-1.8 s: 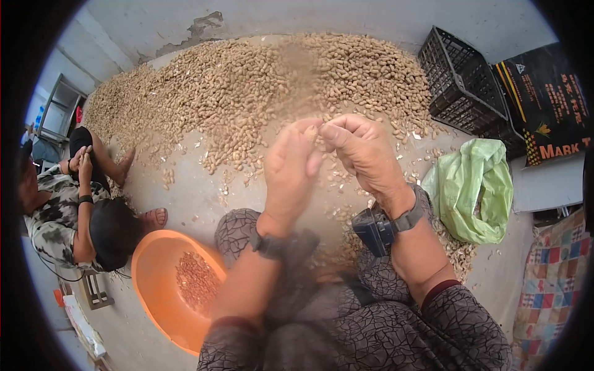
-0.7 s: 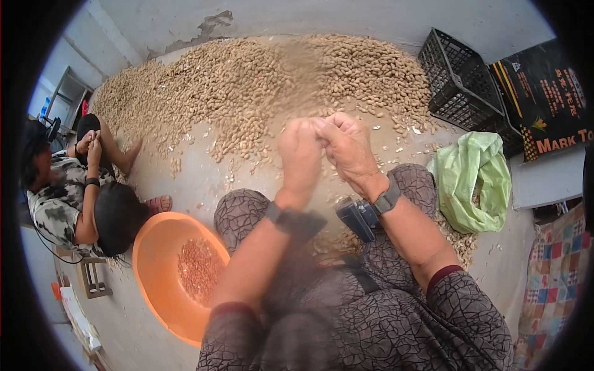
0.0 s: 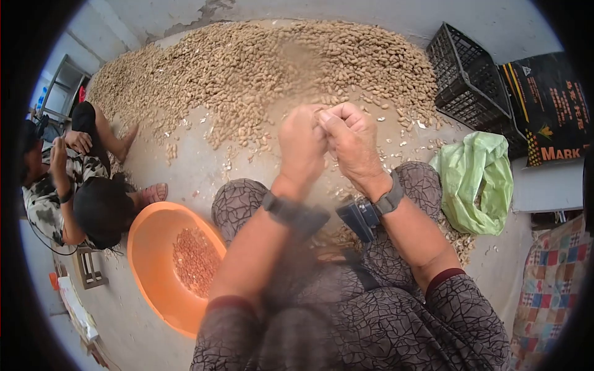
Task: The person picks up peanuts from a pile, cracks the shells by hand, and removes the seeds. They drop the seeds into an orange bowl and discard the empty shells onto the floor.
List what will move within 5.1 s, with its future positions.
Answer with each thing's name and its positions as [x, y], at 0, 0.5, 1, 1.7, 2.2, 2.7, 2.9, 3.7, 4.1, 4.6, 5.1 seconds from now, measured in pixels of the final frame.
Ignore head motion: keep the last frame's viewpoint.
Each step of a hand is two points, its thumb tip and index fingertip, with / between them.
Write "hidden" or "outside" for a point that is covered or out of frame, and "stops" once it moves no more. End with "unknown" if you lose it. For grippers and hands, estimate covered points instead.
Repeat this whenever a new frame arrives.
peanut in shell: [319, 113] [319, 111] [315, 121] [307, 105] [337, 107] [334, 118] [335, 120] [330, 112] [327, 118] [310, 119] [331, 120]
left hand: [327, 118]/[324, 118] [303, 102]/[315, 107] [301, 106]/[315, 116] [292, 94]/[321, 94] [310, 97]/[335, 106] [316, 105]/[330, 123] [316, 106]/[331, 125] [317, 109]/[332, 127] [302, 100]/[325, 129] [290, 106]/[308, 137] [315, 102]/[318, 135]
right hand: [325, 115]/[323, 122] [322, 119]/[326, 124] [311, 138]/[321, 135] [318, 150]/[319, 153] [337, 114]/[334, 109] [338, 129]/[336, 112] [342, 129]/[339, 113] [334, 111]/[334, 120] [344, 117]/[341, 122] [330, 153]/[324, 146] [333, 127]/[337, 123]

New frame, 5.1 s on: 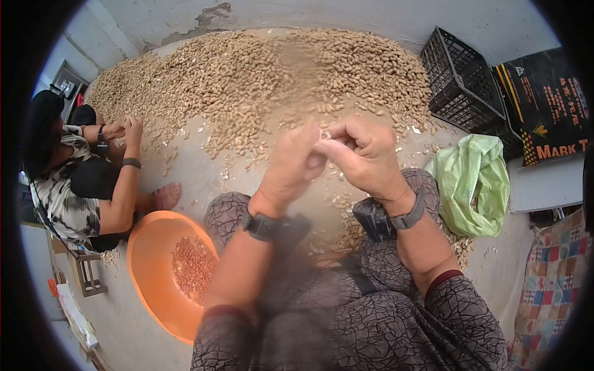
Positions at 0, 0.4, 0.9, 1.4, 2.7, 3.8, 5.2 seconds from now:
left hand: [309, 118]/[313, 150] [306, 119]/[327, 145] [302, 117]/[327, 147] [307, 122]/[318, 141] [318, 131]/[325, 132] [305, 120]/[316, 126] [304, 130]/[311, 137]
right hand: [327, 142]/[331, 138] [319, 157]/[317, 139] [318, 150]/[332, 153] [318, 147]/[324, 144] [327, 146]/[323, 146] [318, 134]/[317, 138] [308, 131]/[316, 149]

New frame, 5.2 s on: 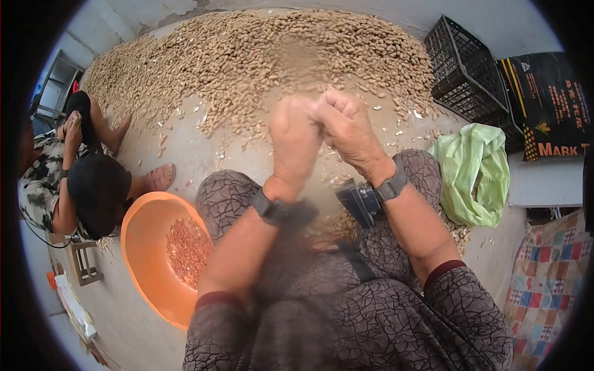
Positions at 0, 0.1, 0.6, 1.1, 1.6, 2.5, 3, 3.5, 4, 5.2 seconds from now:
peanut in shell: hidden hidden hidden [300, 99] [301, 92] [298, 94] [297, 94] [293, 94] [288, 95] hidden
left hand: [306, 102]/[313, 111] [300, 100]/[313, 111] [320, 98]/[337, 110] [300, 100]/[321, 111] [304, 93]/[320, 106] [297, 97]/[313, 109] [294, 97]/[313, 107] unknown
right hand: [311, 103]/[318, 123] [310, 103]/[317, 123] [328, 122]/[328, 121] [344, 155]/[348, 160] [363, 193]/[365, 191] [362, 192]/[361, 191] [361, 192]/[360, 193] [362, 191]/[360, 191] [358, 192]/[357, 190] [362, 141]/[367, 133]

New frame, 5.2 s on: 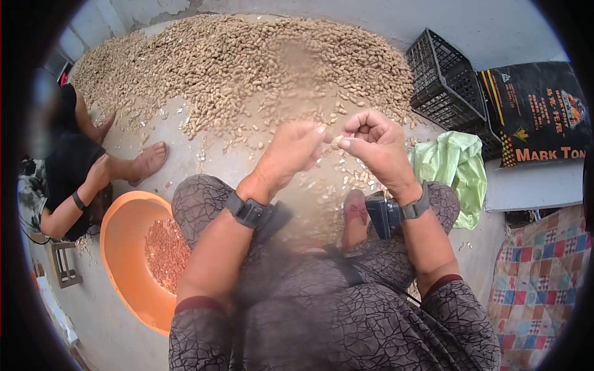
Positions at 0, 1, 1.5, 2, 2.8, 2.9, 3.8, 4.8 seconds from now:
peanut in shell: [338, 141] [331, 120] [326, 119] [330, 126] hidden hidden [328, 125] [334, 137]
left hand: [323, 130]/[326, 144] [324, 116]/[333, 114] [321, 110]/[330, 113] [325, 127]/[327, 137] [306, 125]/[312, 131] [312, 131]/[310, 132] [313, 132]/[327, 145] [329, 138]/[330, 144]
right hand: [343, 140]/[348, 133] [336, 126]/[335, 131] [335, 118]/[331, 126] [333, 132]/[332, 136] [312, 128]/[315, 145] [311, 129]/[315, 144] [332, 122]/[332, 127] [337, 133]/[335, 140]

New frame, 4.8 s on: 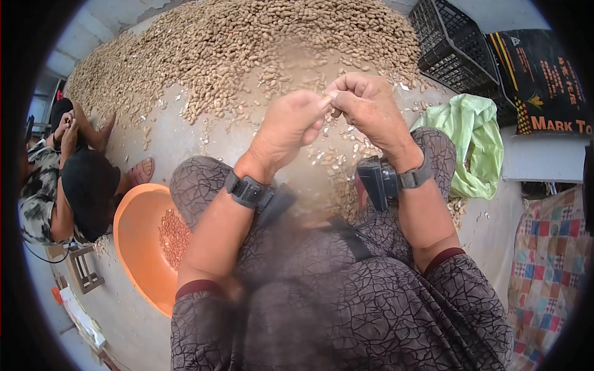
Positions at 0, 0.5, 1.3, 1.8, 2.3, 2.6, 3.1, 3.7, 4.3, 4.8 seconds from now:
peanut in shell: hidden hidden hidden [344, 115] [308, 92] [313, 94] [316, 111] [322, 93] [329, 80] [324, 79]
left hand: [324, 101]/[326, 108] [319, 111]/[329, 110] [310, 101]/[320, 107] [334, 111]/[345, 110] [294, 87]/[302, 88] [301, 91]/[311, 92] [307, 103]/[330, 97] [314, 90]/[335, 98] [319, 78]/[343, 87] [322, 89]/[330, 105]
right hand: [333, 95]/[332, 104] [325, 110]/[323, 114] [331, 98]/[324, 101] [339, 72]/[323, 103] [316, 92]/[313, 84] [320, 90]/[317, 92] [314, 93]/[313, 87] [317, 98]/[298, 97] [325, 83]/[314, 93] [312, 82]/[314, 100]

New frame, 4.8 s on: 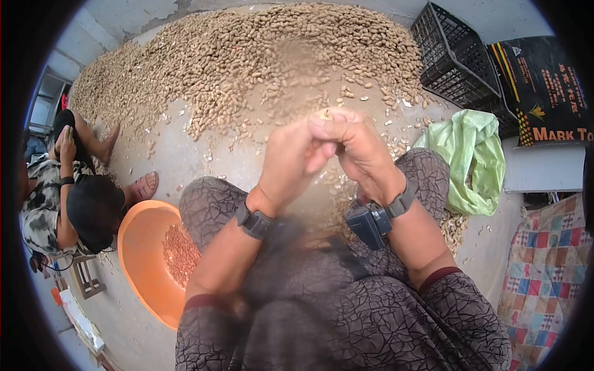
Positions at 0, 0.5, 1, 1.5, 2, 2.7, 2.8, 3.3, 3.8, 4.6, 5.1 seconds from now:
peanut in shell: [326, 116] [305, 107] [312, 106] [300, 119] [303, 119] [308, 107] [305, 113] [305, 122] [314, 126] [319, 133] [319, 131]
left hand: [323, 127]/[331, 141] [295, 106]/[314, 101] [304, 114]/[322, 116] [295, 123]/[307, 130] [288, 109]/[305, 109] [299, 108]/[309, 114] [299, 112]/[309, 118] [307, 121]/[304, 125] [301, 117]/[310, 119] [304, 115]/[315, 130] [307, 124]/[315, 123]
right hand: [314, 120]/[315, 137] [328, 100]/[323, 116] [312, 107]/[306, 120] [304, 124]/[300, 134] [316, 107]/[309, 115] [308, 114]/[312, 128] [306, 116]/[310, 130] [312, 119]/[313, 128] [321, 110]/[321, 123] stops

